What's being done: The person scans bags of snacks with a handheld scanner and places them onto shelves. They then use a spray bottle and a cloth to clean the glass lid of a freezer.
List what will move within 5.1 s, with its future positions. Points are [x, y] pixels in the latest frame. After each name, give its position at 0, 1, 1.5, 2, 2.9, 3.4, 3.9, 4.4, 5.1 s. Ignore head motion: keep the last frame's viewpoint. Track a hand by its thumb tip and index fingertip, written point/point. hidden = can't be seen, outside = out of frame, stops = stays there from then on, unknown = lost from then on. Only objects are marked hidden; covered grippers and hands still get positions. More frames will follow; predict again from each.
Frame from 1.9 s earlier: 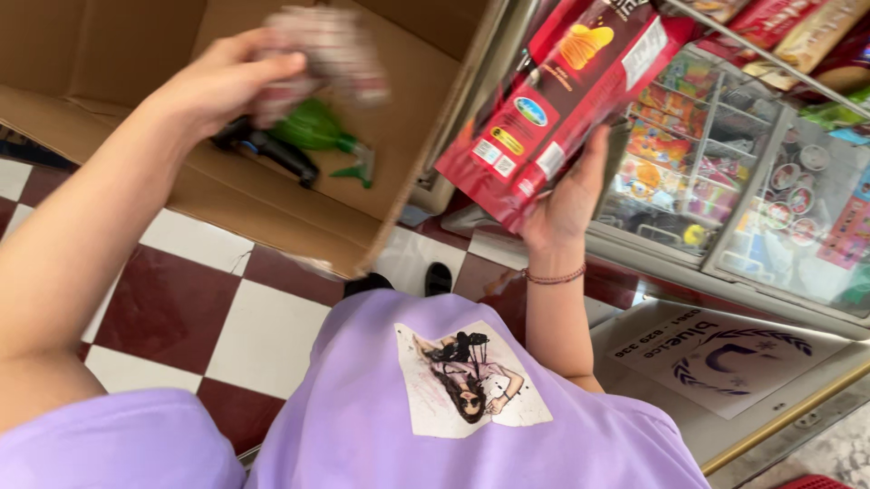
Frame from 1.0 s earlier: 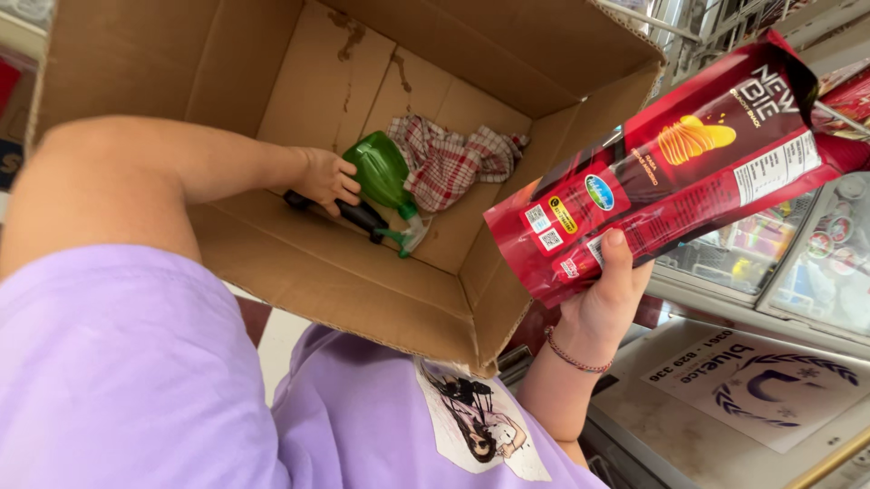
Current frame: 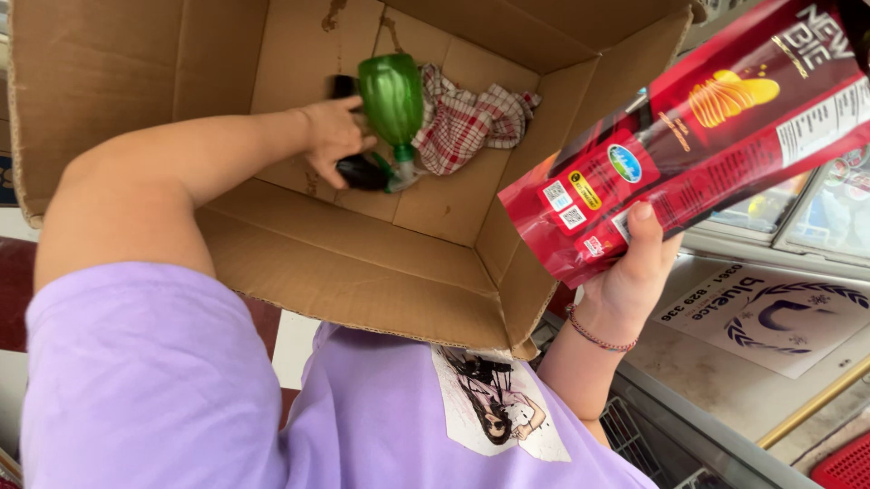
red snack bag: [693, 143] [838, 146] outside [857, 204] outside hidden hidden hidden hidden
black handheld barcode scanner: [356, 152] [754, 380] outside [818, 308] [736, 183] hidden hidden hidden hidden
left hand: [338, 188]/[370, 143] [660, 403]/[628, 307] [780, 387]/[803, 336] [723, 321]/[724, 275] [673, 217]/[695, 160] unknown
right hand: [646, 209]/[662, 158] [751, 202]/[754, 146] [858, 212]/[809, 172] [858, 285]/[850, 183] [853, 204]/outside unknown

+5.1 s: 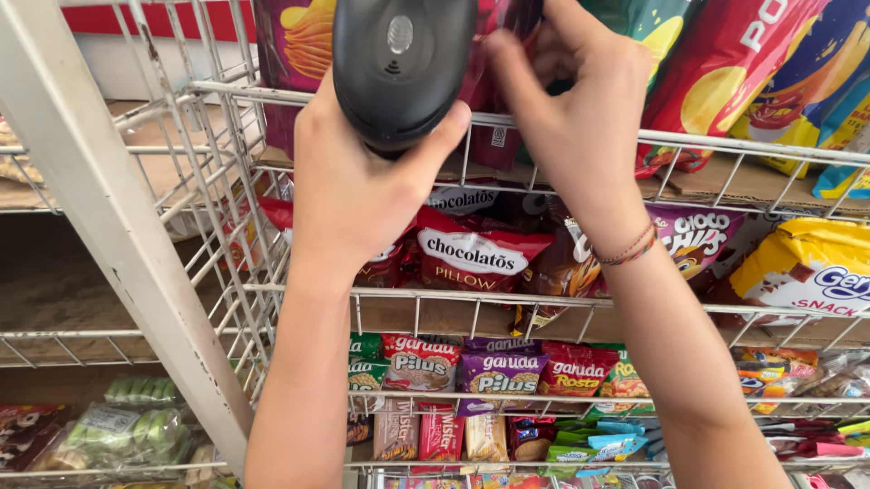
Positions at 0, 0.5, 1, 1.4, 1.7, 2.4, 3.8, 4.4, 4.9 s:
red snack bag: [496, 61] [513, 64] [502, 68] [496, 147] [499, 190] hidden hidden hidden hidden
black handheld barcode scanner: [402, 65] [427, 73] [420, 83] [430, 110] [409, 209] outside outside outside outside
left hand: [460, 110]/[414, 57] [478, 120]/[431, 78] [476, 131]/[440, 93] [478, 142]/[435, 108] [471, 223]/[423, 188] outside outside outside outside
right hand: [495, 49]/[521, 22] [506, 49]/[562, 10] [499, 86]/[528, 21] [510, 72]/[532, 96] [557, 154]/[560, 147] outside outside outside outside

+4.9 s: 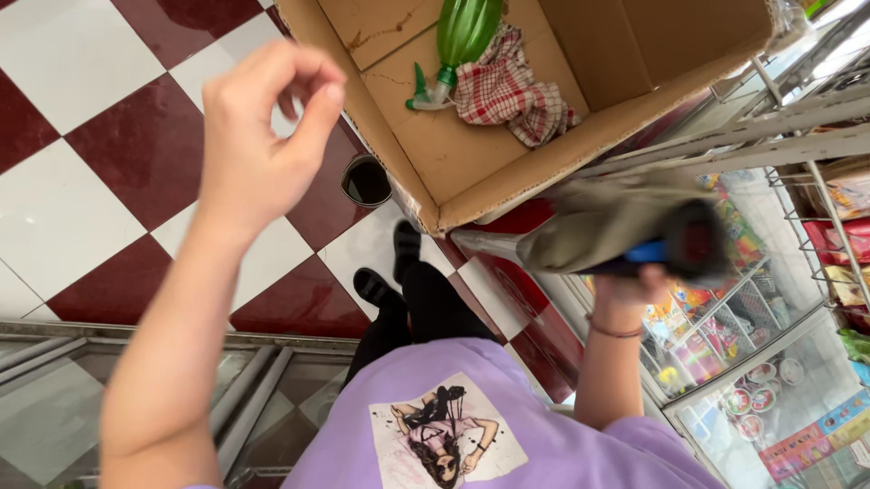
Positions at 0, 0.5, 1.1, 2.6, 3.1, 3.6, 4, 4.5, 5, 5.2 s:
black handheld barcode scanner: [673, 249] [806, 129] [726, 67] [766, 204] [828, 252] [834, 101] [857, 79] [853, 48] [852, 46] [869, 50]
green spray bottle: [466, 30] [466, 30] [461, 26] hidden [664, 130] [674, 24] [691, 3] outside outside outside
red and white checkered cloth: [510, 92] [510, 92] [510, 92] [510, 92] [510, 92] [513, 70] outside outside outside outside
olive green cloth: [598, 224] [782, 27] outside outside outside outside outside outside outside outside
large open cardboard box: [496, 88] [496, 88] [496, 88] [496, 88] [496, 88] [496, 88] [496, 88] [473, 42] outside outside
left hand: [332, 78]/[328, 83] [437, 55]/[439, 49] [428, 89]/[444, 115] unknown
right hand: [647, 270]/[675, 204] outside [672, 86]/[714, 72] [678, 123]/[735, 58] [694, 107]/[747, 28] [707, 53]/outside [754, 56]/outside [774, 62]/outside [798, 90]/outside [812, 78]/outside

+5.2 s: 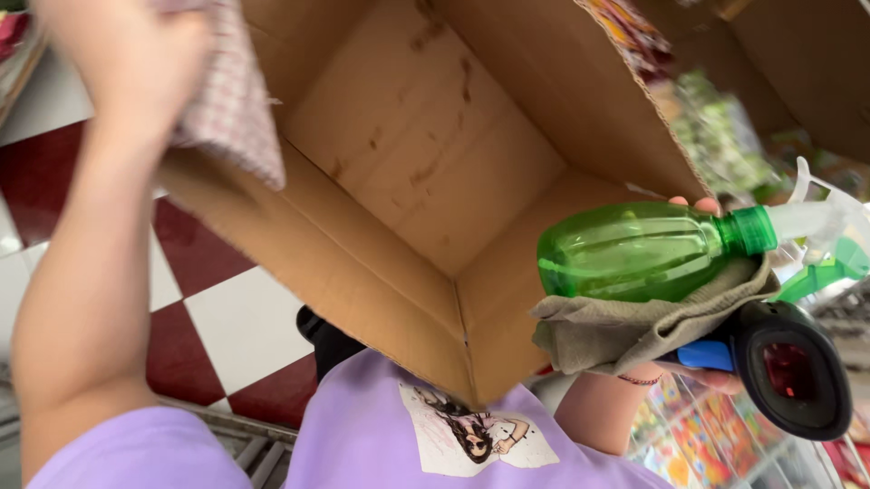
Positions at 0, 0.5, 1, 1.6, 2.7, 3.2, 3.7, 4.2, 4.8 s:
black handheld barcode scanner: [782, 367] [647, 324] [168, 203] [123, 72] outside outside outside outside outside
green spray bottle: [639, 251] [530, 241] [98, 206] [69, 74] outside outside outside outside outside
red and white checkered cloth: [228, 95] [49, 155] outside outside outside outside outside outside outside
olive green cloth: [646, 326] [540, 311] [133, 266] [93, 129] outside outside outside outside outside
large open cardboard box: [428, 156] [231, 122] outside [12, 248] [2, 249] [55, 198] [47, 193] stops
left hand: [172, 23]/[164, 17] outside outside outside outside outside outside outside outside
right hand: [737, 382]/[761, 234] [599, 368]/[616, 228] [173, 238]/[155, 166] [116, 103]/[121, 60] outside outside outside outside outside

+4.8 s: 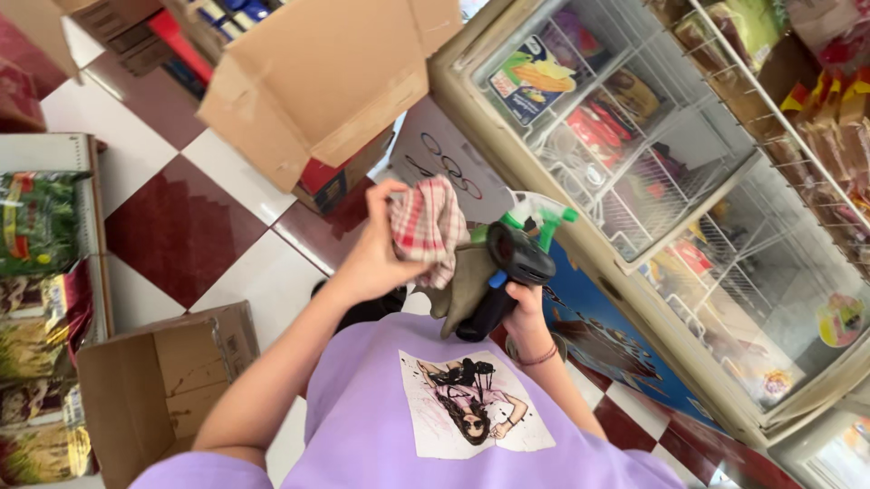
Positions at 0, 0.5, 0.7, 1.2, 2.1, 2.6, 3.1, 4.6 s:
black handheld barcode scanner: [513, 269] [513, 191] [500, 119] outside outside outside outside outside
green spray bottle: [506, 228] [483, 158] [456, 84] outside outside outside outside [522, 47]
red and white checkered cloth: [428, 224] outside outside outside stops
olive green cloth: [465, 283] [456, 199] [435, 129] outside outside outside outside outside
left hand: [435, 260]/[407, 182] outside outside outside outside outside outside [545, 17]/outside
right hand: [501, 289]/[504, 245] [506, 209]/[507, 164] [493, 137]/[488, 89] outside outside outside outside [536, 88]/[507, 29]

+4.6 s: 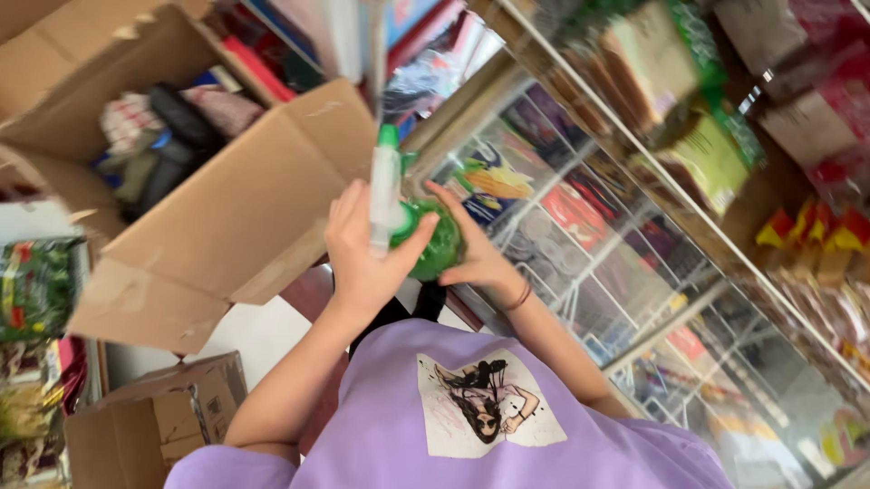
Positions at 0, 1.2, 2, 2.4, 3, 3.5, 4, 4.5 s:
green spray bottle: [424, 238] [497, 305] [642, 432] [687, 482] [655, 476] [604, 401] [432, 335] [38, 229]
left hand: [439, 222]/[406, 199] [558, 277]/[545, 268] [710, 428]/[696, 412] outside/[745, 476] [711, 476]/[704, 462] [641, 370]/[637, 352] [408, 280]/[415, 246] outside
right hand: [441, 279]/[427, 189] [476, 311]/[520, 287] [629, 435]/[664, 418] [671, 479]/[704, 472] [637, 477]/[667, 462] [581, 422]/[609, 373] [493, 345]/[450, 284] [363, 213]/[335, 167]

